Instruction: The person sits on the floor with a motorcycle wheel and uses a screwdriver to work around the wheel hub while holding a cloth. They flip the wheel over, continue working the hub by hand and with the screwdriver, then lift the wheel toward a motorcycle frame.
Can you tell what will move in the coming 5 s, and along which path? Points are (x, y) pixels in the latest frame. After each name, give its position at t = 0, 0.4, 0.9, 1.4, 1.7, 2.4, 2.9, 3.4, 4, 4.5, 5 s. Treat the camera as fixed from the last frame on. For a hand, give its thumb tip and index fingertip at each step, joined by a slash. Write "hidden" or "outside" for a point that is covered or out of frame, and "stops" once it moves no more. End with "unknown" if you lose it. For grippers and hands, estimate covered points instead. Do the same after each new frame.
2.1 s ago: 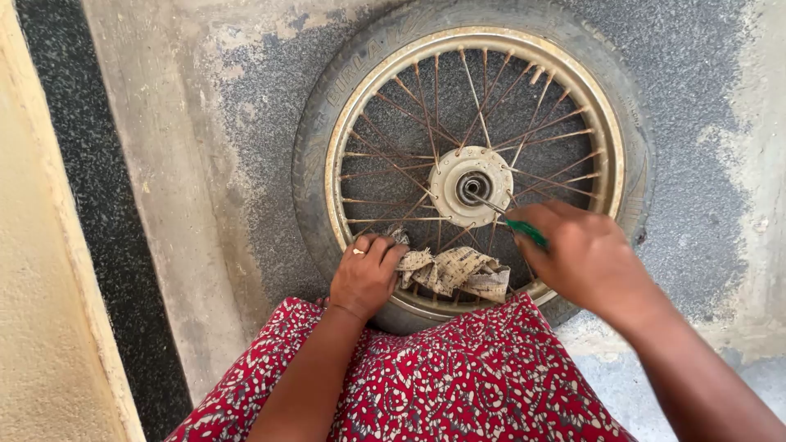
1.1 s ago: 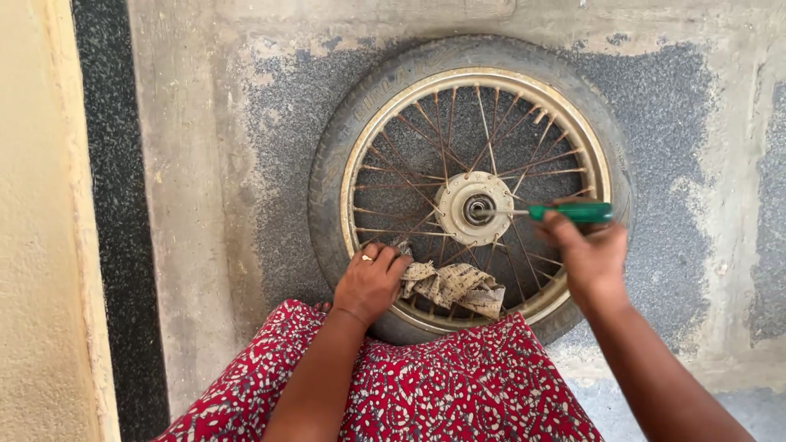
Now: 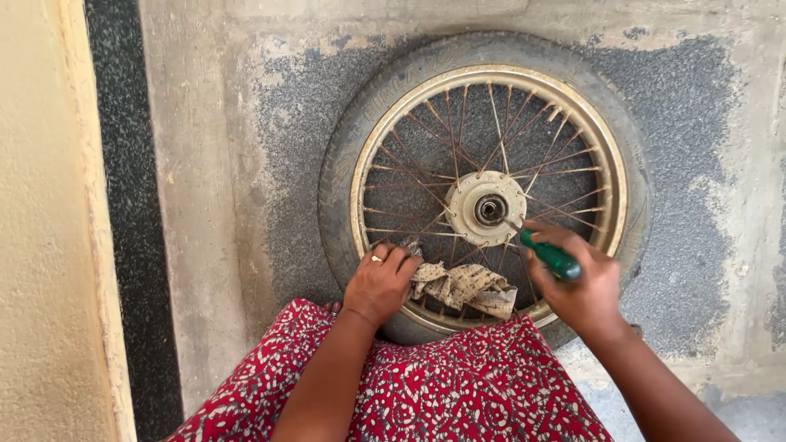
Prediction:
green-handled screwdriver: (533, 243) (551, 238) (538, 240) (534, 245) (531, 244) (536, 237) (531, 228) (529, 220) (547, 224) (518, 259) (533, 282)
left hand: (409, 278)/(418, 258) (410, 279)/(419, 258) (411, 280)/(420, 258) (411, 280)/(420, 258) (411, 279)/(421, 258) (412, 281)/(420, 257) (412, 281)/(418, 258) (411, 280)/(419, 257) (409, 278)/(418, 256) (406, 275)/(415, 251) (461, 287)/(483, 260)
right hand: (533, 250)/(540, 239) (551, 235)/(562, 229) (530, 244)/(540, 234) (528, 244)/(537, 239) (524, 247)/(533, 237) (531, 243)/(539, 228) (524, 232)/(533, 217) (525, 225)/(532, 211) (535, 225)/(544, 216) (506, 264)/(504, 256) (529, 281)/(530, 270)

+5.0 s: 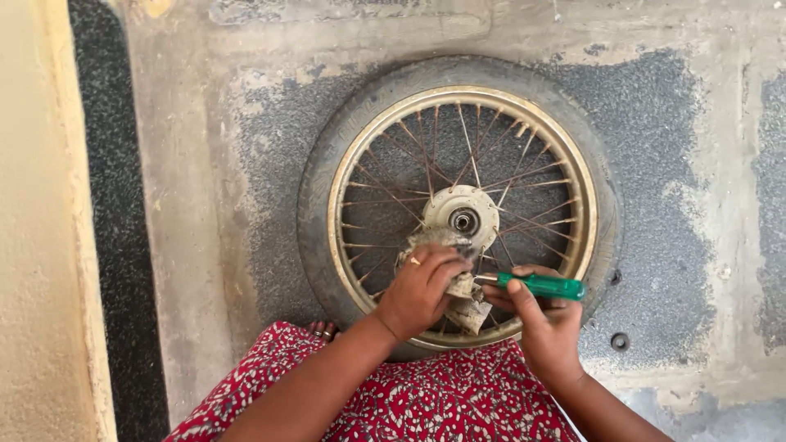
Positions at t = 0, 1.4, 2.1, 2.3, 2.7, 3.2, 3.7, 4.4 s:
green-handled screwdriver: (518, 284) (513, 231) (500, 246) (499, 257) (527, 249) (505, 268) (514, 267) (538, 270)
dirty beige cloth rag: (454, 280) (410, 286) (409, 287) (411, 288) (410, 286) (414, 284) (415, 286) (430, 291)
left hand: (447, 291)/(467, 263) (382, 256)/(395, 241) (384, 257)/(395, 241) (383, 255)/(395, 240) (383, 259)/(396, 242) (388, 250)/(397, 234) (386, 262)/(398, 236) (422, 280)/(430, 257)
right hand: (514, 284)/(516, 272) (509, 239)/(515, 226) (496, 243)/(503, 233) (489, 254)/(495, 240) (516, 245)/(524, 239) (493, 263)/(505, 256) (519, 266)/(520, 258) (544, 269)/(536, 270)

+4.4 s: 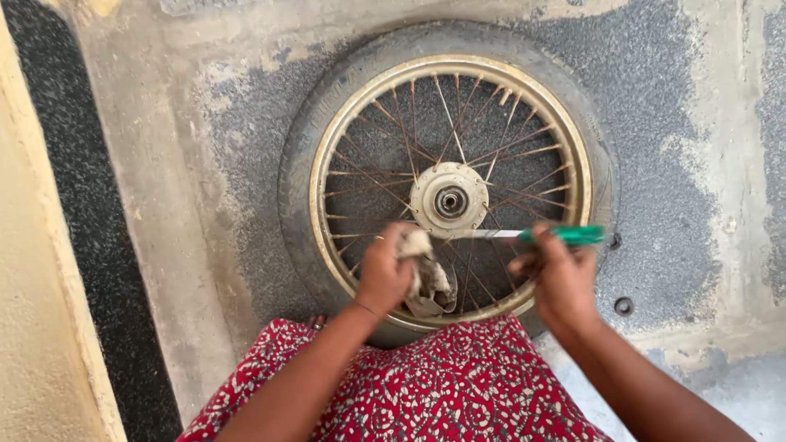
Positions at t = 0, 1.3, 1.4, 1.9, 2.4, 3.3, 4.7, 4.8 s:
green-handled screwdriver: (528, 235) (472, 229) (478, 226) (476, 257) (652, 261) (646, 257) stops
dirty beige cloth rag: (424, 270) (392, 269) (395, 270) (422, 280) (375, 297) (381, 289) (385, 281) (385, 281)
left hand: (415, 260)/(419, 236) (351, 234)/(352, 209) (352, 232)/(354, 209) (412, 238)/(414, 224) (359, 268)/(355, 249) (364, 278)/(369, 257) (368, 278)/(376, 253) (369, 277)/(378, 252)
right hand: (534, 232)/(528, 236) (474, 228)/(474, 221) (470, 228)/(475, 220) (465, 263)/(464, 251) (653, 276)/(646, 251) (574, 253)/(591, 226) (616, 299)/(597, 298) (634, 299)/(610, 306)

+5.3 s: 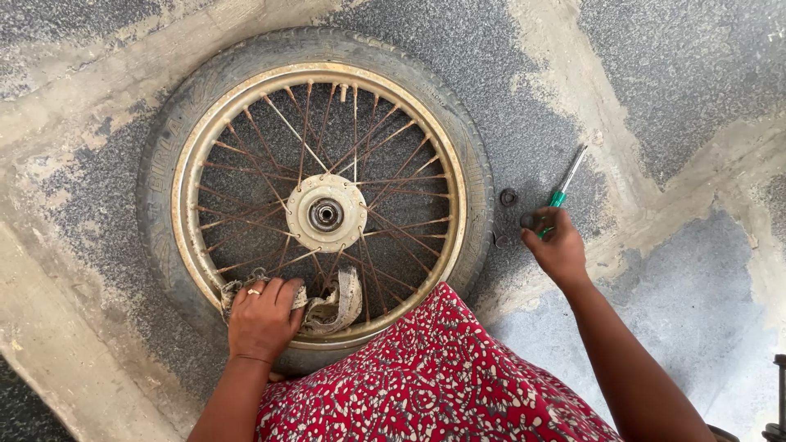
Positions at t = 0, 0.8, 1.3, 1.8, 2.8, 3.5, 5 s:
green-handled screwdriver: (561, 192) (561, 192) (561, 192) (561, 192) (561, 192) (561, 192) (349, 240)
black rubber seal ring: (508, 198) (507, 199) (414, 216) (276, 240) (282, 238) (288, 237) (310, 229)
small dark metal spacer bush: (531, 222) hidden hidden (465, 248) stops
left hand: (298, 306)/(296, 280) (300, 306)/(297, 282) (307, 313)/(301, 290) (307, 320)/(301, 295) (309, 317)/(303, 294) stops
right hand: (521, 233)/(537, 218) (505, 209)/(521, 192) (432, 222)/(435, 195) (336, 238)/(316, 222) (323, 242)/(313, 223) (327, 235)/(312, 223) (356, 241)/(356, 223)

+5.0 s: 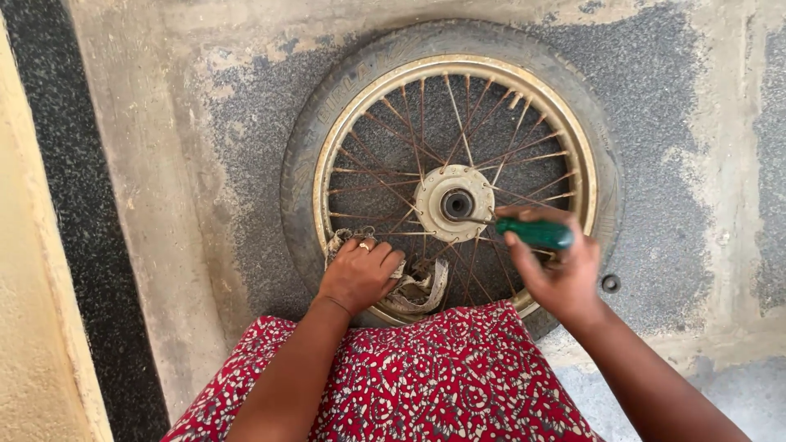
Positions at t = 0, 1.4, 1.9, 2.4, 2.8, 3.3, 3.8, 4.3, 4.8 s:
green-handled screwdriver: (513, 227) (503, 213) (486, 217) (499, 208) (493, 213) (484, 219) (490, 217) (485, 212) (484, 214)
right hand: (508, 230)/(523, 214) (499, 217)/(515, 203) (483, 219)/(494, 209) (496, 211)/(513, 195) (491, 213)/(504, 200) (479, 221)/(490, 206) (489, 220)/(503, 207) (483, 220)/(490, 200) (478, 217)/(490, 204)

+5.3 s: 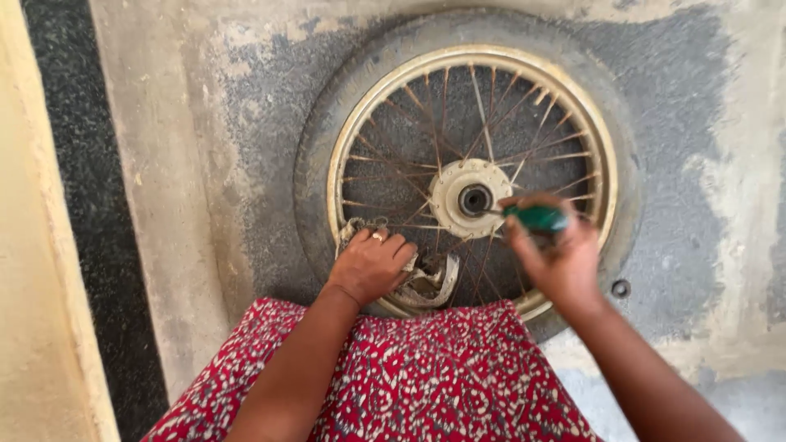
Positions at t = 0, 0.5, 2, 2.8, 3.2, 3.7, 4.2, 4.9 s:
right hand: (509, 223)/(522, 206) (510, 214)/(523, 200) (510, 206)/(518, 195) (502, 218)/(514, 205) (511, 215)/(523, 203) (521, 216)/(530, 204) (507, 210)/(515, 201) (505, 207)/(515, 198)

